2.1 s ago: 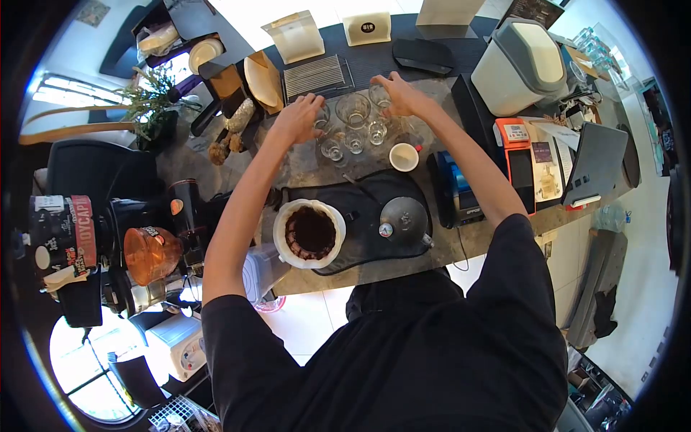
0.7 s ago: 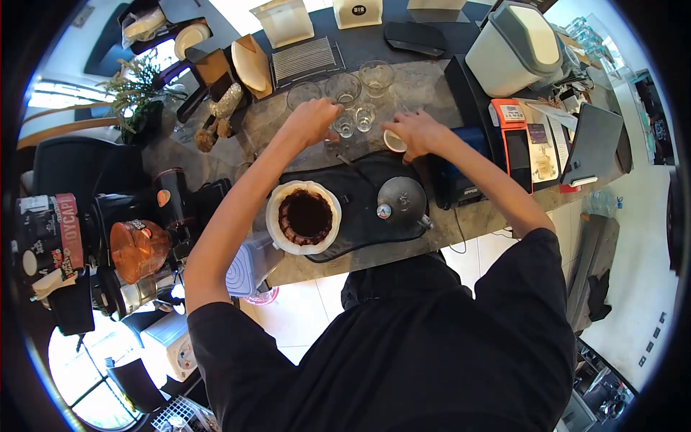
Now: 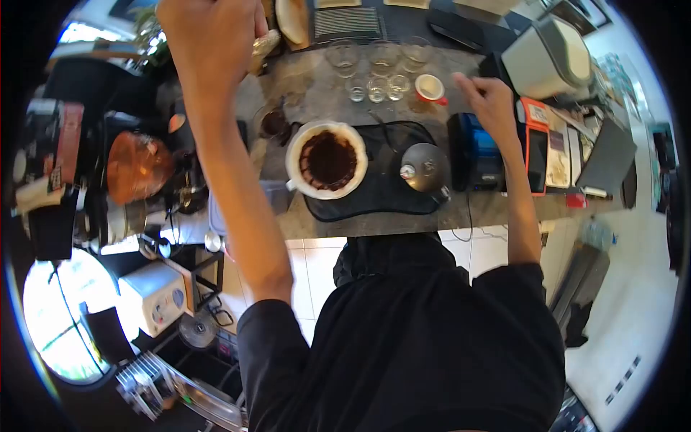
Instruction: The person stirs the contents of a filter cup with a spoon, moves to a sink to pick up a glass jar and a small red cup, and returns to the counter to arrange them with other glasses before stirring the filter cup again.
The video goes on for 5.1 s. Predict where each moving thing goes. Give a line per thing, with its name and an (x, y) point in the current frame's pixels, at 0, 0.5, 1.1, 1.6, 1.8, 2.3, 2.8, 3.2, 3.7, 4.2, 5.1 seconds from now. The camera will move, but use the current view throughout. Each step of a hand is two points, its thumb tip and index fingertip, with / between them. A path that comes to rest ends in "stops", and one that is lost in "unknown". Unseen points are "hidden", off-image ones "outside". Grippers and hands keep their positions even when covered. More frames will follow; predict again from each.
metal spoon: hidden (278, 112) (270, 112) (278, 113) (274, 113) (268, 76) (349, 142) (339, 168) (335, 152) (330, 148) (346, 145)
left hand: outside (301, 244)/(311, 249) (343, 262)/(344, 258) (341, 252)/(343, 247) (341, 248)/(342, 243) (341, 246)/(342, 240) (322, 222)/(313, 213) (300, 203)/(301, 188) (287, 192)/(294, 177) stops
right hand: (456, 91)/(461, 85) (298, 94)/(308, 80) (270, 102)/(273, 97) (274, 101)/(280, 88) (274, 100)/(281, 86) (288, 49)/(294, 53) (377, 96)/(362, 94) (362, 138)/(363, 140) (357, 143)/(362, 139) (337, 144)/(349, 140) (364, 119)/(371, 132)

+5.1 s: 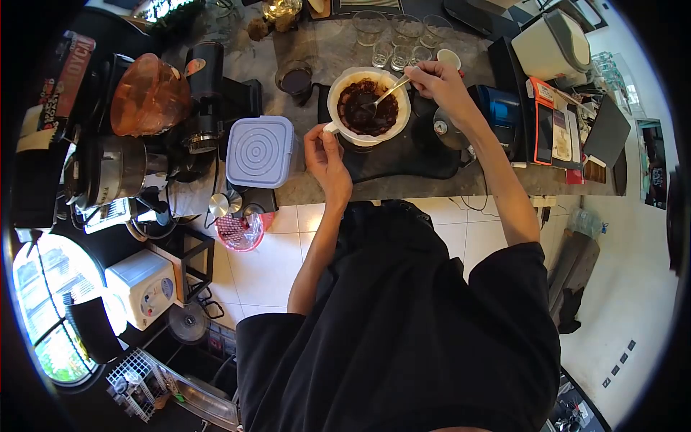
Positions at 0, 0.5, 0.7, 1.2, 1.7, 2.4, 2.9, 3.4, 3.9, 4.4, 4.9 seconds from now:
metal spoon: (389, 93) (406, 77) (403, 95) (405, 99) (402, 105) (391, 113) (401, 100) (390, 96) (390, 87) (386, 91) (379, 78)
left hand: (326, 133)/(328, 128) (332, 131)/(329, 122) (332, 132)/(330, 123) (334, 133)/(330, 124) (339, 138)/(327, 125) (363, 151)/(335, 125) (333, 130)/(329, 123) (332, 130)/(329, 124) (329, 129)/(333, 126) (326, 123)/(335, 130) (327, 124)/(336, 129)
right hand: (407, 71)/(410, 85) (432, 61)/(439, 79) (431, 79)/(434, 94) (440, 94)/(435, 99) (436, 99)/(432, 104) (418, 109)/(421, 107) (423, 104)/(426, 100) (403, 83)/(407, 88) (423, 62)/(422, 74) (387, 87)/(386, 78) (380, 64)/(387, 67)

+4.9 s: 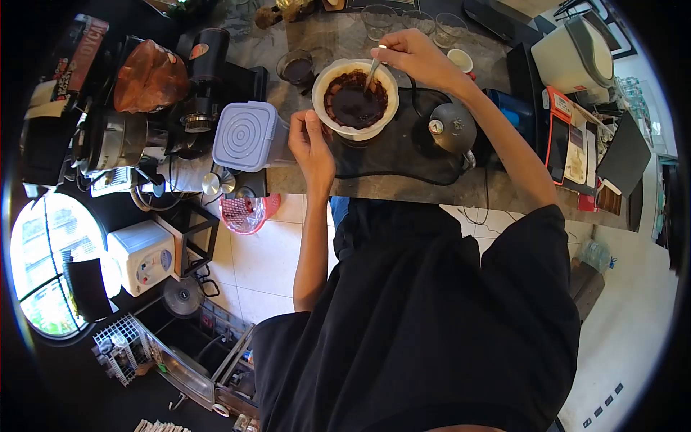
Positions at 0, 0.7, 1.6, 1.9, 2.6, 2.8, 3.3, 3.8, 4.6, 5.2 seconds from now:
metal spoon: (373, 70) (376, 52) (371, 86) (383, 76) (389, 57) (382, 49) (384, 60) (380, 73) (378, 76) (382, 80)
white filter cup with coffee grounds: (355, 98) (356, 99) (356, 100) (355, 99) (355, 86) (357, 82) (363, 84) (359, 98) stops
left hand: (310, 112)/(322, 119) (311, 112)/(322, 119) (310, 108)/(322, 116) (307, 107)/(322, 114) (292, 97)/(310, 109) (288, 89)/(307, 104) (294, 90)/(313, 101) (306, 104)/(321, 114) (308, 107)/(321, 117) (309, 102)/(320, 109)
right hand: (373, 55)/(384, 59) (396, 25)/(405, 42) (372, 73)/(381, 71) (387, 61)/(402, 72) (423, 22)/(438, 47) (416, 14)/(439, 29) (392, 44)/(407, 50) (410, 42)/(412, 59) (398, 55)/(406, 55) (399, 60)/(403, 72)

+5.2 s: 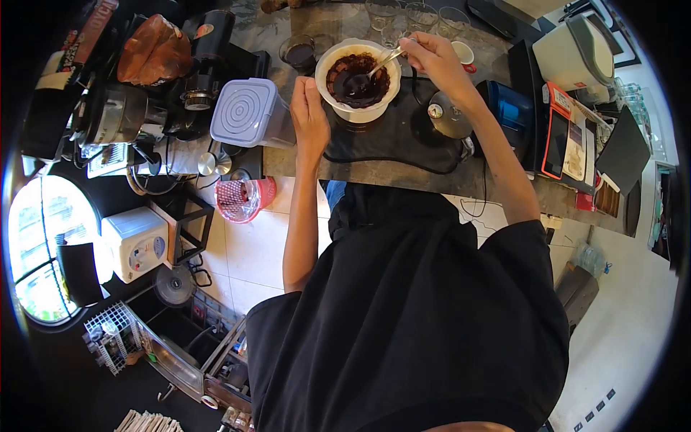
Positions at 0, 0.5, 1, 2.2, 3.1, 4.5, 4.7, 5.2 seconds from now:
metal spoon: (383, 63) (393, 37) (379, 44) (376, 59) (374, 71) (388, 58) (381, 61) (389, 64)
right hand: (401, 43)/(405, 56) (432, 12)/(433, 28) (402, 22)/(413, 31) (394, 30)/(401, 45) (374, 63)/(375, 56) (403, 52)/(399, 39) (394, 62)/(389, 51) (418, 41)/(410, 36)

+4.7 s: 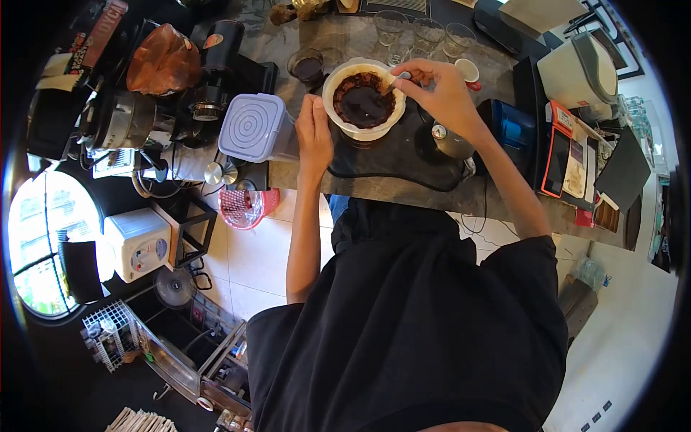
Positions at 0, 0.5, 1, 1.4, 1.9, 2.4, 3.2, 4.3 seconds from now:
metal spoon: (388, 82) (396, 85) (391, 78) (391, 87) (393, 67) (389, 72) (386, 74) (370, 83)
right hand: (401, 84)/(396, 72) (424, 62)/(417, 57) (407, 70)/(402, 59) (408, 72)/(401, 66) (435, 51)/(423, 45) (400, 64)/(399, 57) (422, 49)/(423, 66) (386, 78)/(386, 69)

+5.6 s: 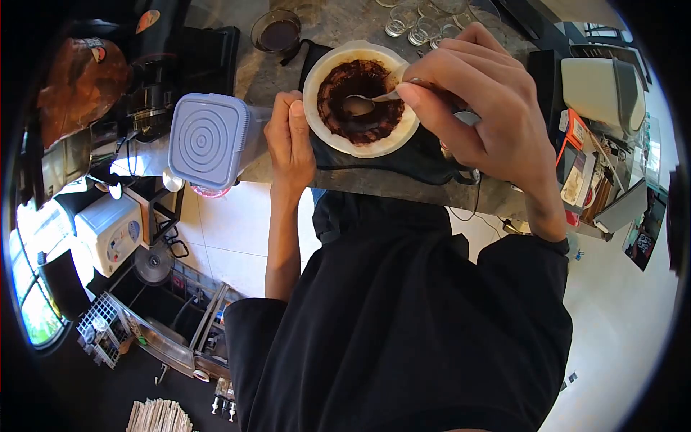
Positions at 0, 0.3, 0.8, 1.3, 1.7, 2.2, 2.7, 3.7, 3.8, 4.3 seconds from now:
metal spoon: (383, 98) (373, 123) (387, 86) (397, 76) (410, 83) (408, 87) (406, 89) (379, 84) (386, 84) (388, 72)
right hand: (403, 94)/(413, 84) (394, 117)/(403, 111) (406, 88)/(416, 84) (436, 84)/(445, 77) (439, 78)/(453, 84) (448, 99)/(438, 80) (426, 111)/(421, 90) (405, 93)/(406, 81) (412, 92)/(414, 79) (418, 82)/(419, 72)

